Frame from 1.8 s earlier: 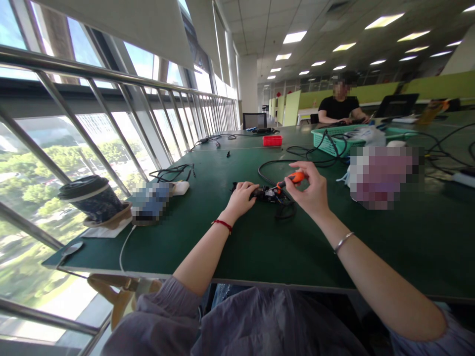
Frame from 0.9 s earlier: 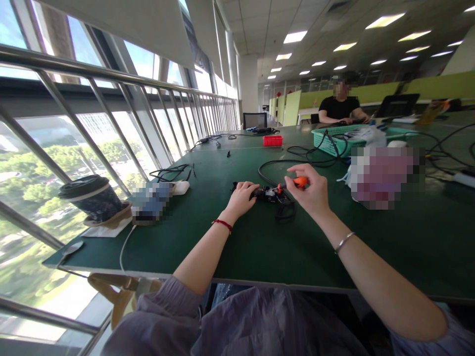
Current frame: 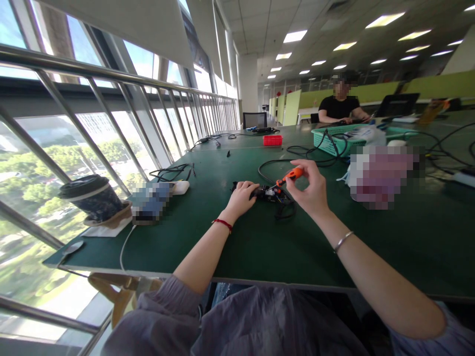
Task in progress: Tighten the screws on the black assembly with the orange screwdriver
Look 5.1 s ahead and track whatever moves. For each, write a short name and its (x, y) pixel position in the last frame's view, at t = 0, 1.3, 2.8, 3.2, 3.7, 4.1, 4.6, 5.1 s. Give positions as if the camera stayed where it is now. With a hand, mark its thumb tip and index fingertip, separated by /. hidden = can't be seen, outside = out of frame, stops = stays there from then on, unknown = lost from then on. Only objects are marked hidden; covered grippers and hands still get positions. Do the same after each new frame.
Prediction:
right hand: (287, 180)/(290, 165) (285, 179)/(287, 175) (285, 179)/(288, 173) (287, 180)/(289, 167) stops

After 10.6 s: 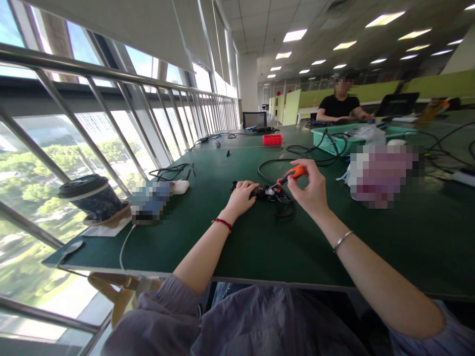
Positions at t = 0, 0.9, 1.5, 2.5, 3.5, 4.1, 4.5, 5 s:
orange screwdriver: (291, 175) (295, 180) (296, 179) (302, 179) (298, 178) (298, 179) (295, 176) (294, 175)
right hand: (290, 178)/(291, 167) (288, 177)/(290, 175) (290, 171)/(294, 178) (301, 170)/(302, 176) (293, 175)/(296, 168) (291, 173)/(295, 173) (293, 175)/(295, 167) (292, 174)/(296, 163)

